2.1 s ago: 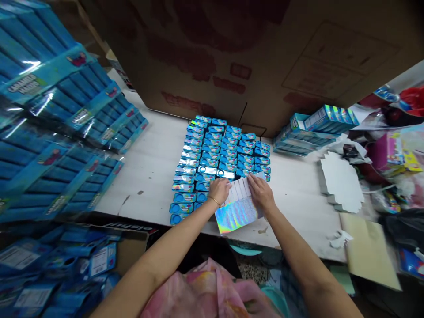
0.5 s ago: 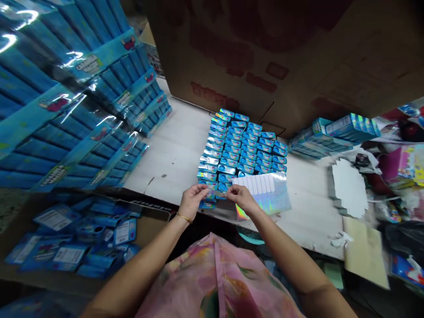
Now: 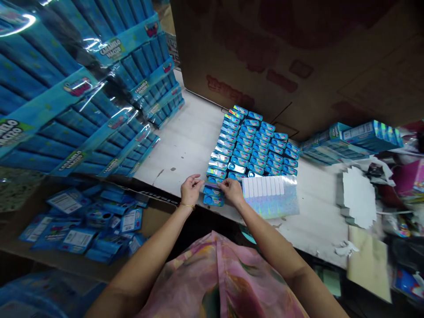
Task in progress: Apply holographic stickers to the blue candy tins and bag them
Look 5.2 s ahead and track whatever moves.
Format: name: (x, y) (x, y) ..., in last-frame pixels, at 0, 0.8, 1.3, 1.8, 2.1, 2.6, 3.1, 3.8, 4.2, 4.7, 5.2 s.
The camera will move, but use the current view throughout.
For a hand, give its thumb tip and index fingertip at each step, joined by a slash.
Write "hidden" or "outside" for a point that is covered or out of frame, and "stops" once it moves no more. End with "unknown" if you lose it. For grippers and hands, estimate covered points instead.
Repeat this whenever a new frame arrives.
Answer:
holographic sticker sheet: (270, 196) (264, 197) (259, 204) (260, 202) (264, 198) (268, 196) (268, 196) (268, 196) (267, 196) (256, 201) (259, 200)
holographic sticker strip: hidden hidden hidden hidden (292, 188) (232, 190) (212, 191) (211, 190) (215, 190) stops
left hand: (204, 181)/(200, 176) (216, 178)/(217, 174) (268, 180)/(264, 180) (268, 179)/(264, 179) (268, 174)/(266, 175) (224, 183)/(221, 181) (205, 190)/(202, 185) (204, 187)/(201, 182) (214, 180)/(215, 176) (264, 180)/(262, 178) (265, 178)/(262, 178)
right hand: (219, 184)/(221, 188) (272, 184)/(268, 178) (282, 182)/(277, 176) (293, 190)/(290, 191) (305, 190)/(303, 192) (242, 192)/(242, 195) (219, 192)/(220, 195) (219, 192)/(217, 189) (251, 191)/(245, 183) (283, 178)/(278, 174) (292, 186)/(288, 187)

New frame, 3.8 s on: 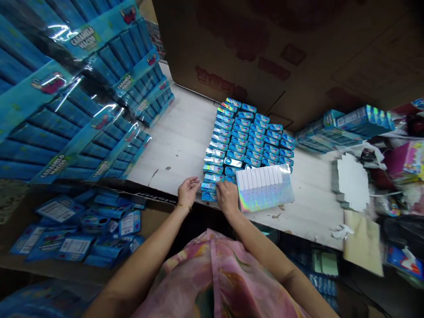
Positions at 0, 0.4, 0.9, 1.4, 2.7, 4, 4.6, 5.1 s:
holographic sticker sheet: (265, 188) (265, 188) (254, 194) (257, 192) (266, 191) (269, 190) (263, 193) (266, 192)
holographic sticker strip: hidden hidden hidden hidden (205, 200) (213, 194) stops
left hand: (201, 183)/(198, 178) (210, 176)/(211, 172) (261, 172)/(259, 171) (262, 170)/(259, 171) (198, 198)/(194, 191) (271, 174)/(268, 166) (278, 168)/(275, 170) (278, 169)/(274, 171)
right hand: (216, 188)/(215, 184) (249, 184)/(242, 176) (280, 169)/(275, 166) (289, 176)/(285, 177) (214, 201)/(213, 205) (296, 175)/(291, 168) (286, 174)/(281, 168) (298, 181)/(292, 176)

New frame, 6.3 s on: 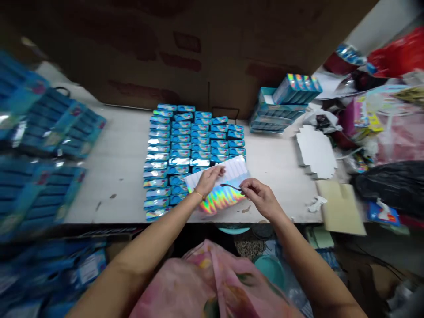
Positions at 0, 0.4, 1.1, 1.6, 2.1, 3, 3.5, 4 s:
bunch of blue candy tins: (156, 198) (156, 201) (128, 197) (116, 195) stops
bunch of blue candy tins: (157, 156) (157, 156) (157, 156) (157, 155) (144, 157) (121, 153) stops
bunch of blue candy tins: (160, 125) (160, 125) (160, 125) (160, 125) (160, 125) (161, 122) (134, 127) (128, 124)
blue candy tin: (167, 108) (167, 108) (167, 108) (167, 108) (167, 108) (167, 108) (167, 108) (147, 111)
holographic sticker strip: (231, 186) (174, 225) (182, 215) (187, 206) (151, 198) (167, 192) (162, 189) (170, 191)
left hand: (219, 167)/(225, 169) (162, 211)/(160, 197) (131, 194)/(133, 181) (164, 167)/(163, 154) (147, 162)/(153, 150) (168, 124)/(171, 116) (139, 123)/(141, 115) (146, 117)/(155, 109)
right hand: (243, 189)/(242, 191) (187, 223)/(189, 223) (189, 211)/(192, 214) (196, 203)/(199, 208) (164, 195)/(168, 200) (178, 188)/(181, 196) (172, 188)/(175, 194) (179, 191)/(181, 199)

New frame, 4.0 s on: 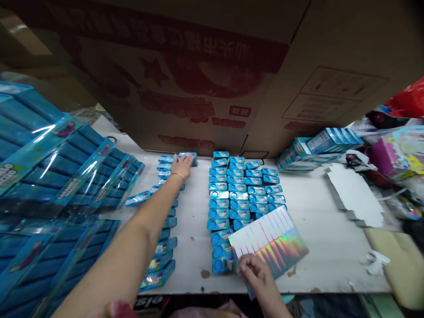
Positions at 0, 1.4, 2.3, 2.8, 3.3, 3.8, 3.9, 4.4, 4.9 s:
holographic sticker sheet: (269, 245) (269, 245) (270, 239) (272, 249) (290, 263) (306, 291) (312, 296) outside outside
holographic sticker strip: (230, 264) (220, 256) (222, 251) stops
left hand: (189, 165)/(195, 157) (214, 269)/(207, 257) (230, 272)/(226, 254) (250, 255)/(242, 237) (269, 279)/(258, 249) (273, 309)/(263, 273) (277, 313)/(270, 282) outside (274, 296)/(266, 283)
right hand: (241, 265)/(242, 273) (230, 264)/(229, 265) (291, 237)/(290, 223) (312, 241)/(310, 239) (347, 260)/(347, 248) (377, 283)/(366, 267) (384, 289)/(372, 272) outside (335, 304)/(323, 300)

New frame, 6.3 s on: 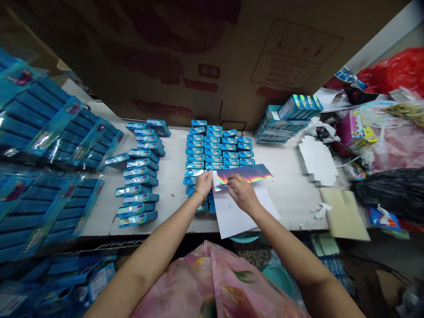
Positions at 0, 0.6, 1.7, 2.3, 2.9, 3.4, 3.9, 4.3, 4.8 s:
holographic sticker sheet: (242, 198) (242, 204) (234, 198) (234, 198) (234, 190) (235, 214) (239, 208) (241, 200) (243, 200)
holographic sticker strip: hidden (214, 204) (191, 199) (193, 198) hidden hidden hidden hidden hidden
left hand: (215, 173)/(216, 173) (218, 203)/(224, 198) (183, 199)/(178, 194) (183, 200)/(184, 196) (205, 180)/(215, 180) (222, 191)/(223, 192) (214, 178)/(214, 182) (223, 176)/(223, 178) (220, 175)/(220, 179)
right hand: (227, 186)/(224, 187) (221, 208)/(216, 210) (200, 198)/(199, 200) (203, 205)/(197, 198) (231, 181)/(224, 177) (227, 189)/(224, 188) (265, 178)/(263, 181) (231, 172)/(226, 168) (234, 177)/(232, 178)

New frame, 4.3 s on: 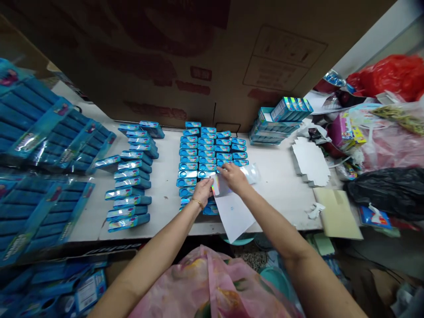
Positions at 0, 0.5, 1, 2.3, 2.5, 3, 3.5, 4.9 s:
holographic sticker strip: hidden (221, 182) (186, 181) (185, 190) (195, 190) (190, 190) (188, 191) (186, 190)
left hand: (217, 177)/(217, 179) (213, 177)/(214, 181) (172, 182)/(177, 180) (176, 188)/(177, 184) (191, 174)/(193, 172) (183, 194)/(187, 192) (180, 191)/(180, 188) (181, 191)/(179, 188)
right hand: (225, 174)/(220, 170) (227, 177)/(225, 179) (193, 181)/(194, 184) (199, 191)/(193, 183) (227, 167)/(223, 158) (201, 196)/(195, 192) (196, 190)/(193, 191) (197, 189)/(197, 188)

